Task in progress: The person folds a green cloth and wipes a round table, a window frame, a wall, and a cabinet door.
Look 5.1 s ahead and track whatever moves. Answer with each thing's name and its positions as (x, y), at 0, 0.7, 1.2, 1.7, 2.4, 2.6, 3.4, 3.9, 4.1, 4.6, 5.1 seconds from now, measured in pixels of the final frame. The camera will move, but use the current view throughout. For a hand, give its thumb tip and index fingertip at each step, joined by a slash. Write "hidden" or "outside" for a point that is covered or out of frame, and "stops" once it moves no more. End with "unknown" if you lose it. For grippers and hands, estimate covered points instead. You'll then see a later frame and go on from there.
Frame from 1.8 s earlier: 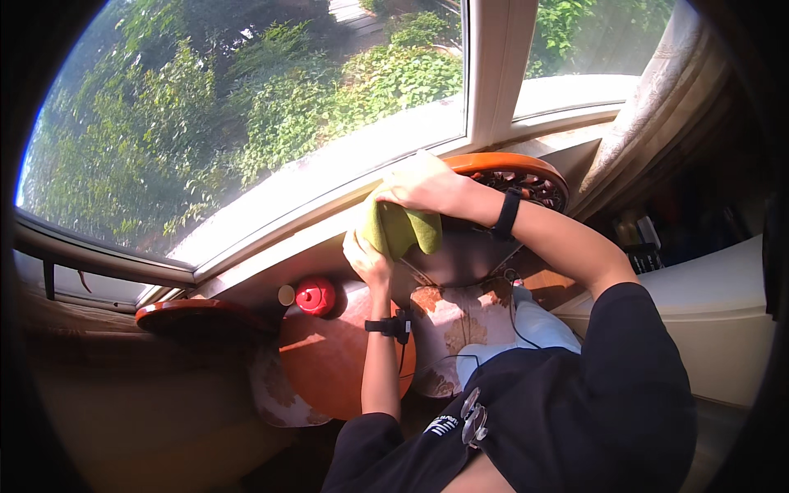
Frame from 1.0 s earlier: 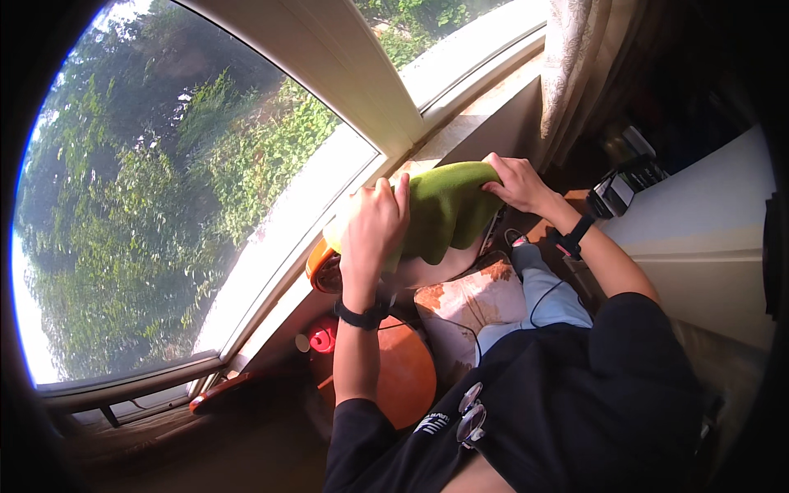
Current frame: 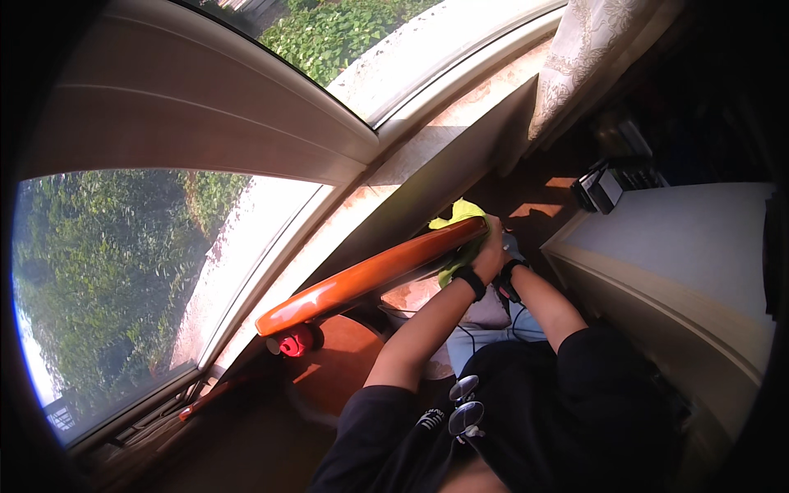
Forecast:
green cloth: (460, 217) (492, 206) (348, 275) (318, 291) (322, 288) (314, 290) (323, 311) (328, 289) (328, 292) (310, 293) (297, 300)
left hand: (491, 241)/(485, 223) (496, 217)/(475, 222) (289, 277)/(283, 264) (267, 298)/(258, 290) (269, 298)/(270, 290) (272, 302)/(273, 293) (302, 287)/(306, 277) (331, 289)/(336, 279) (332, 290)/(337, 279) (296, 306)/(299, 291) (250, 307)/(260, 289)
right hand: (476, 226)/(472, 219) (490, 201)/(476, 194) (386, 253)/(360, 221) (351, 280)/(331, 244) (340, 285)/(334, 241) (326, 281)/(307, 249) (279, 337)/(276, 326) (297, 333)/(297, 323) (301, 333)/(298, 322) (280, 334)/(268, 322) (305, 304)/(303, 272)

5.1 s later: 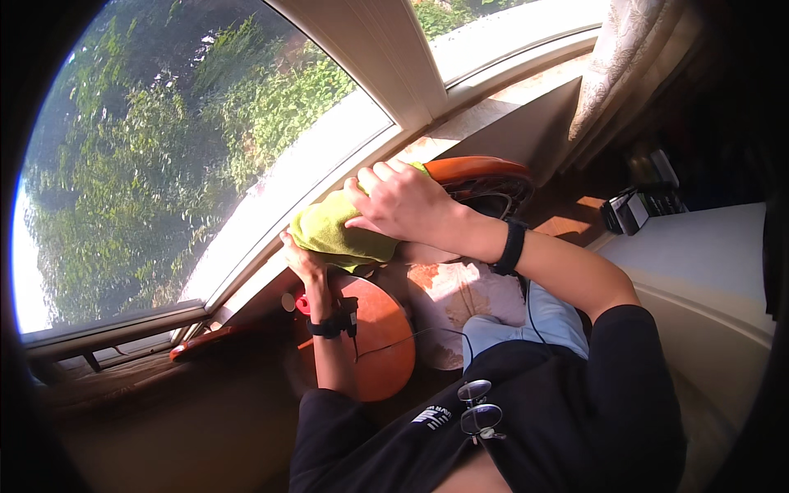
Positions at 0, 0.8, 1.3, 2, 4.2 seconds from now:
green cloth: (339, 229) (490, 186) (493, 214) (474, 188) (513, 461)
left hand: (284, 236)/(297, 226) (516, 178)/(487, 184) (530, 206)/(521, 203) (444, 158)/(413, 169) (513, 474)/(514, 463)
right hand: (356, 218)/(362, 185) (526, 194)/(504, 202) (516, 209)/(499, 218) (529, 156)/(516, 169) (498, 484)/(491, 476)

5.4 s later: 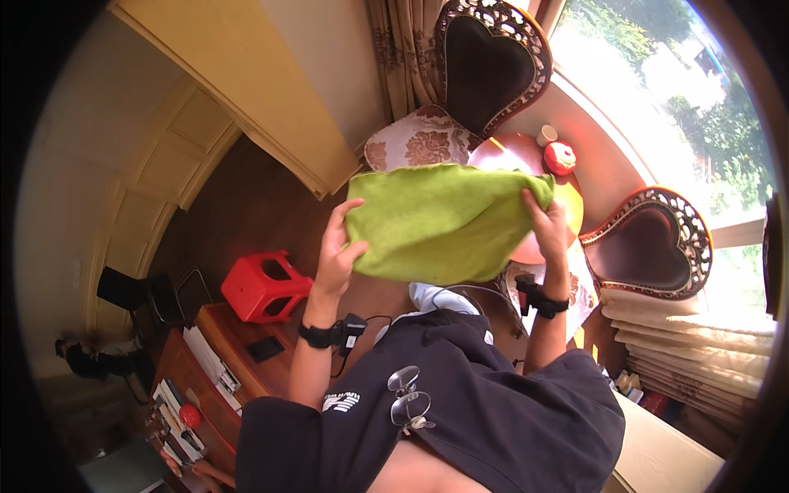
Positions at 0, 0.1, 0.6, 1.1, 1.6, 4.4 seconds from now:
green cloth: (441, 219) (394, 205) (239, 191) (199, 202) (154, 157) (192, 59)
left hand: (367, 242)/(369, 216) (324, 239)/(322, 193) (196, 228)/(184, 212) (174, 220)/(175, 213) (130, 198)/(131, 196) (172, 29)/(156, 19)
right hand: (526, 191)/(519, 188) (477, 163)/(471, 156) (306, 134)/(304, 129) (245, 140)/(241, 134) (179, 98)/(171, 100) (191, 27)/(191, 19)

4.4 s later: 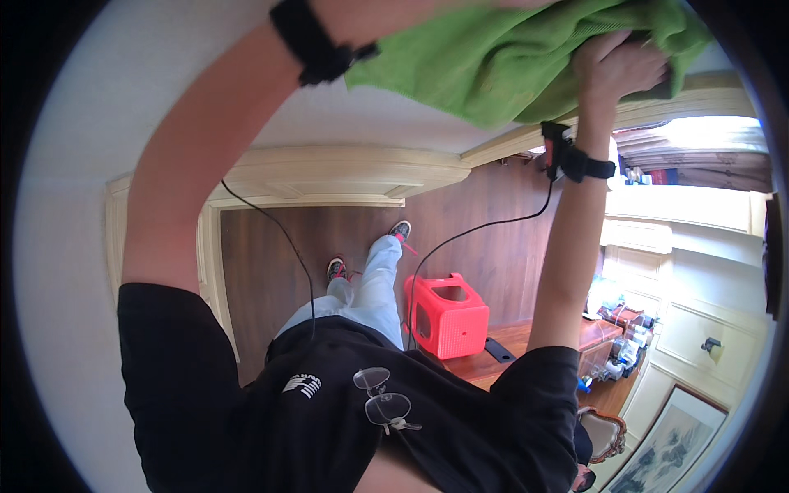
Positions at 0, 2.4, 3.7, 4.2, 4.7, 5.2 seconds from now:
green cloth: (512, 59) (305, 36) hidden (108, 38) (94, 122) (204, 144)
right hand: (615, 23)/(650, 36) outside unknown

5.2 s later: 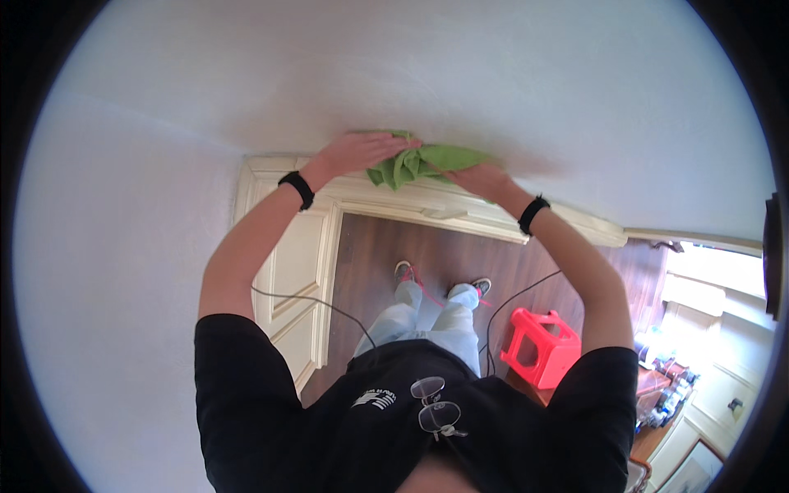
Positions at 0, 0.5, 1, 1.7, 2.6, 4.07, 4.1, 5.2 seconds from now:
green cloth: (423, 161) (343, 21) (187, 1) (266, 137) (255, 170) (510, 200) (520, 203) (522, 200)
left hand: (382, 145)/(413, 140) outside unknown
right hand: (453, 171)/(426, 159) outside unknown

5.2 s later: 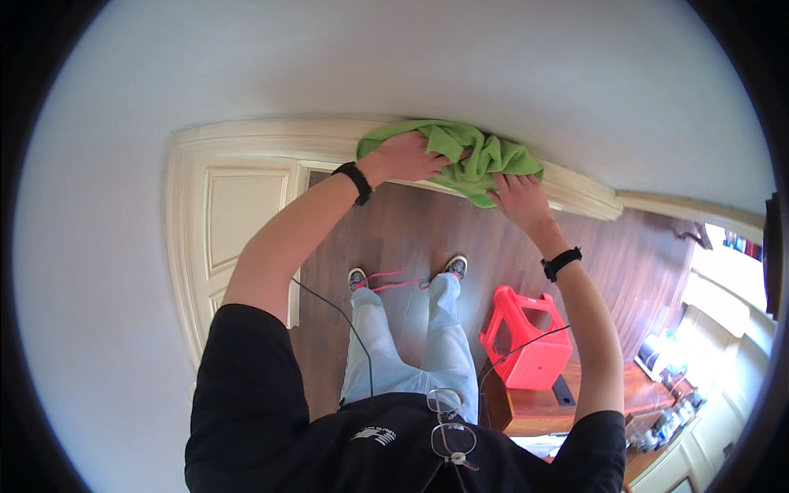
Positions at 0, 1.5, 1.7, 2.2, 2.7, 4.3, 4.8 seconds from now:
green cloth: (462, 155) (288, 137) (282, 137) (381, 142) (505, 169) (502, 194) (442, 164)
left hand: (441, 176)/(467, 153) (276, 153)/(279, 133) (278, 154)/(276, 137) (350, 156)/(369, 134) (474, 181)/(488, 155) (495, 163)/(498, 156) (415, 133)/(406, 118)
right hand: (492, 193)/(497, 173) (306, 149)/(291, 132) (303, 147)/(288, 129) (409, 163)/(403, 138) (532, 192)/(530, 175) (569, 186)/(575, 180) (457, 152)/(465, 144)

